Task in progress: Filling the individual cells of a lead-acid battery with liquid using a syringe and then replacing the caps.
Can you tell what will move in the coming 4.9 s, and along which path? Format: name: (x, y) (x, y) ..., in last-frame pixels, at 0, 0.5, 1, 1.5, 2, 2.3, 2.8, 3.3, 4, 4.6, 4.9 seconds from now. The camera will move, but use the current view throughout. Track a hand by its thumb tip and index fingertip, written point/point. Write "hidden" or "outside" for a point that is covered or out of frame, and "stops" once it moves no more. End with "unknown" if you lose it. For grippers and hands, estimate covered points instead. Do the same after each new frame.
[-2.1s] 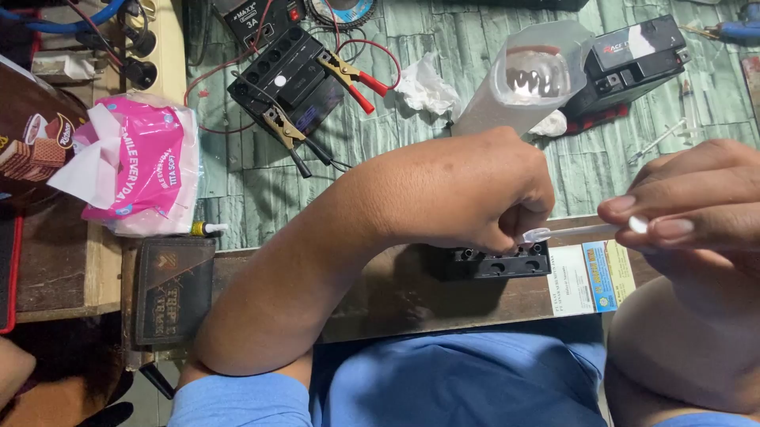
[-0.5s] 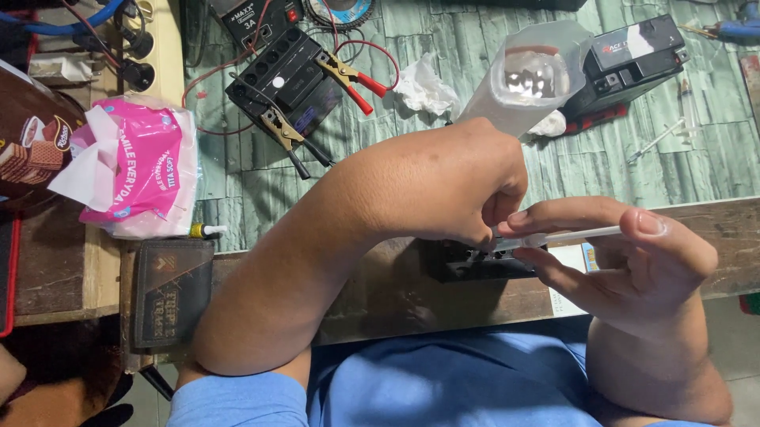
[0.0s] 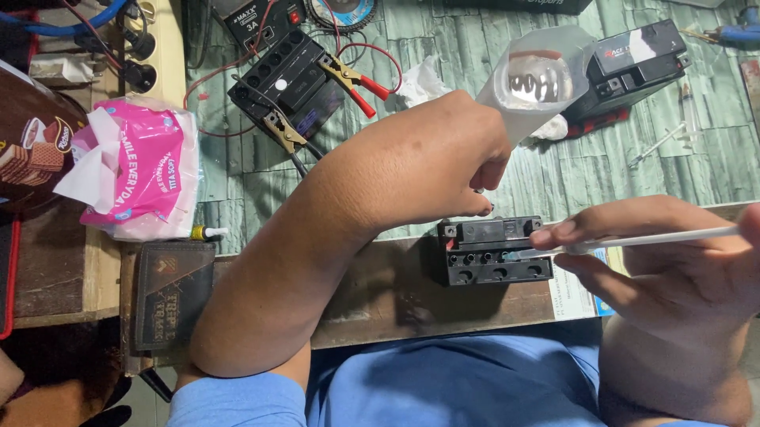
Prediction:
clear plastic syringe with white plunger: (588, 246) (720, 51) outside (627, 2) (613, 5) (607, 5) (590, 13) (589, 24) (659, 234) (524, 250) (509, 250)
left hand: (475, 202)/(474, 195) (563, 80)/(560, 76) (568, 49)/(594, 21) (573, 50)/(592, 24) (576, 43)/(584, 31) (579, 40)/(580, 33) (576, 37)/(578, 27) (580, 48)/(575, 39) (653, 247)/(672, 227) (514, 272)/(521, 246) (499, 266)/(500, 244)
right hand: (571, 266)/(752, 207) outside (618, 13)/outside (608, 26)/outside (599, 4)/outside (591, 14)/outside (578, 14)/outside (585, 19)/outside (673, 247)/(741, 247) (540, 267)/(551, 247) (520, 268)/(533, 246)

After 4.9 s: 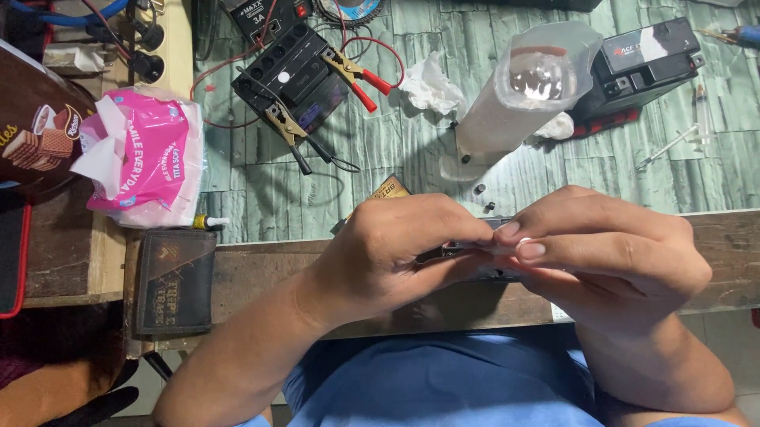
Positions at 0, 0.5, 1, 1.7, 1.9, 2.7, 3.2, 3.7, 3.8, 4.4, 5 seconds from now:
clear plastic syringe with white plunger: (501, 248) (491, 242) (480, 241) (476, 246) (476, 247) (488, 247) (491, 247) stops
left hand: (490, 264)/(492, 242) (482, 260)/(481, 236) (476, 256)/(482, 233) (469, 257)/(468, 244) (466, 256)/(468, 248) (468, 263)/(467, 248) stops
right hand: (512, 268)/(526, 245) (511, 259)/(514, 243) (496, 253)/(501, 237) (502, 260)/(493, 244) (501, 261)/(493, 244) (514, 258)/(514, 245) (525, 250)/(528, 243) (525, 228)/(542, 248) (529, 225)/(550, 249) (541, 232)/(561, 245) (542, 230)/(563, 246)

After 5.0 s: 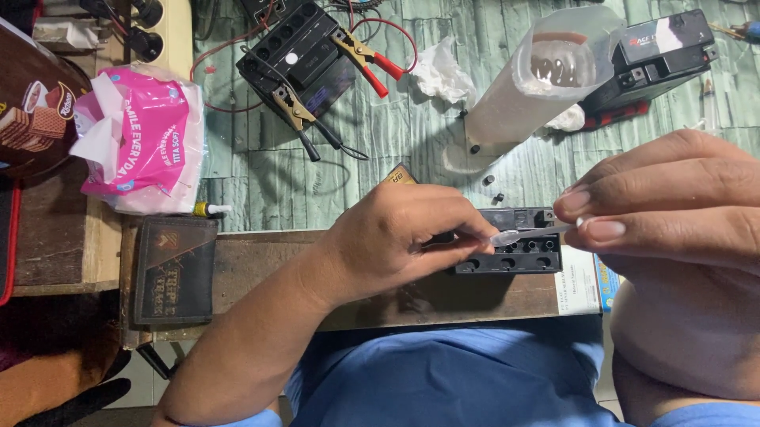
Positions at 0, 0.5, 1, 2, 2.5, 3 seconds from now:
clear plastic syringe with white plunger: (519, 235) (519, 235) (527, 235) (625, 206) (655, 105) (678, 26)
left hand: (486, 252)/(487, 241) (487, 255)/(487, 242) (488, 251)/(494, 237) (437, 180)/(465, 188) (445, 173)/(462, 182) (454, 172)/(464, 184)
right hand: (571, 219)/(592, 236) (563, 226)/(593, 238) (514, 260)/(586, 194) (623, 204)/(646, 179) unknown

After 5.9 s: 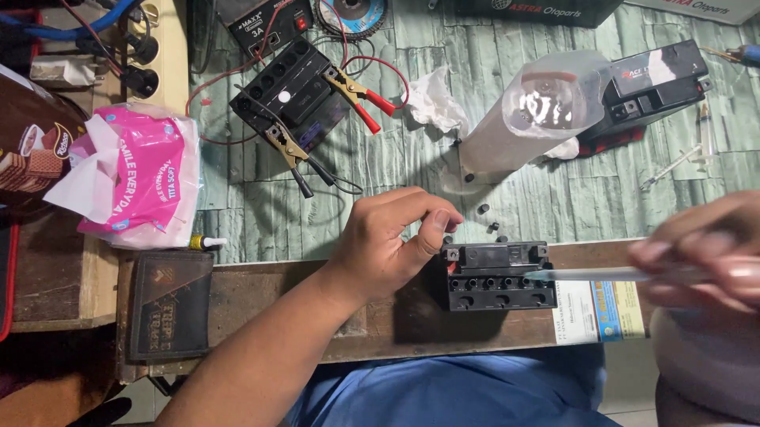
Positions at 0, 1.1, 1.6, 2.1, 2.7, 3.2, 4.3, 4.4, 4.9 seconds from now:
clear plastic syringe with white plunger: (629, 274) (502, 279) (484, 287) (483, 284) (489, 289) (494, 295) (474, 297) stops
left hand: (445, 217)/(455, 226) (442, 226)/(456, 231) (444, 226)/(456, 231) (444, 227)/(457, 232) (479, 298)/(484, 281) (477, 301)/(487, 284) (464, 300)/(474, 291) stops
right hand: (675, 277)/(655, 275) (512, 286)/(535, 271) (500, 300)/(509, 285) (501, 294)/(513, 281) (496, 305)/(508, 291) (515, 315)/(518, 299) (496, 320)/(487, 301) stops

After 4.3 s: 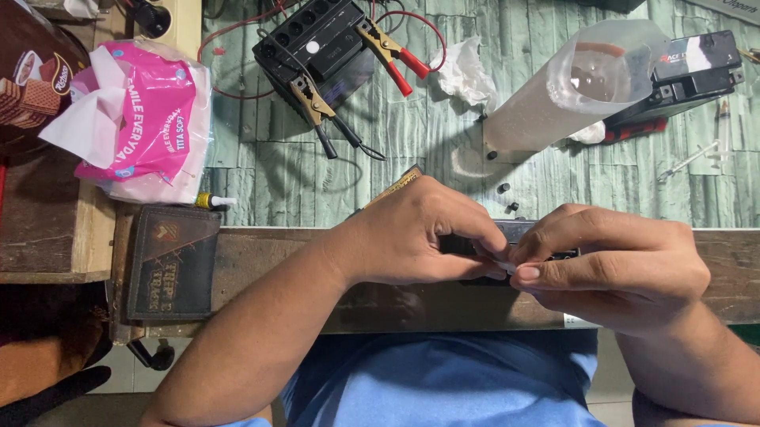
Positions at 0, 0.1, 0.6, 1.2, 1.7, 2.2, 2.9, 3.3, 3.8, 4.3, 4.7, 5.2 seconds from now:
clear plastic syringe with white plunger: (507, 267) (506, 265) (510, 266) (521, 262) (536, 261) (544, 264) (556, 261) (550, 263) (542, 259) (531, 258) (527, 261) (533, 265)
left hand: (493, 271)/(506, 262) (492, 271)/(505, 260) (493, 268)/(508, 259) (494, 272)/(515, 256) (496, 268)/(514, 260) (497, 273)/(520, 260) (501, 273)/(520, 263) (501, 270)/(520, 263) (496, 265)/(519, 249) (497, 265)/(520, 247) (500, 266)/(522, 252) (508, 272)/(525, 257)
right hand: (531, 290)/(523, 270) (528, 286)/(522, 268) (533, 282)/(524, 267) (543, 283)/(558, 267) (570, 271)/(611, 276) (589, 272)/(644, 274) (632, 273)/(648, 264) (614, 283)/(653, 277) (541, 280)/(606, 254) (536, 267)/(570, 254) (535, 273)/(549, 259) (552, 272)/(564, 267)

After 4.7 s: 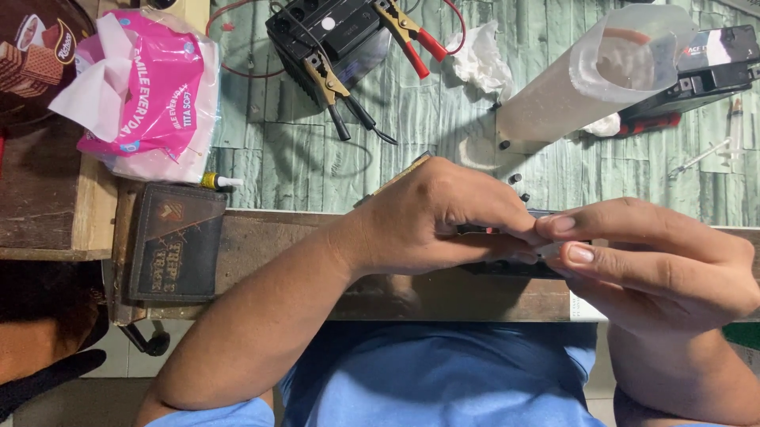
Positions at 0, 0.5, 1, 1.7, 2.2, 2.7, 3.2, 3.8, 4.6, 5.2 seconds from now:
clear plastic syringe with white plunger: (547, 249) (554, 252) (555, 243) (565, 242) (567, 253) (590, 244) (596, 243) (609, 245) (583, 245) (545, 236)
left hand: (520, 253)/(545, 239) (530, 259)/(549, 244) (524, 255)/(545, 239) (525, 258)/(548, 242) (524, 264)/(546, 249) (542, 259)/(570, 238) (540, 260)/(567, 242) (537, 264)/(561, 246) (535, 256)/(558, 240) (525, 251)/(543, 230)
right hand: (554, 262)/(571, 248) (573, 261)/(586, 256) (573, 253)/(583, 247) (598, 238)/(617, 253) (601, 262)/(617, 260) (652, 242)/(670, 245) (683, 248)/(687, 251) (755, 267)/(726, 218) (661, 251)/(678, 252) (558, 250)/(568, 234)

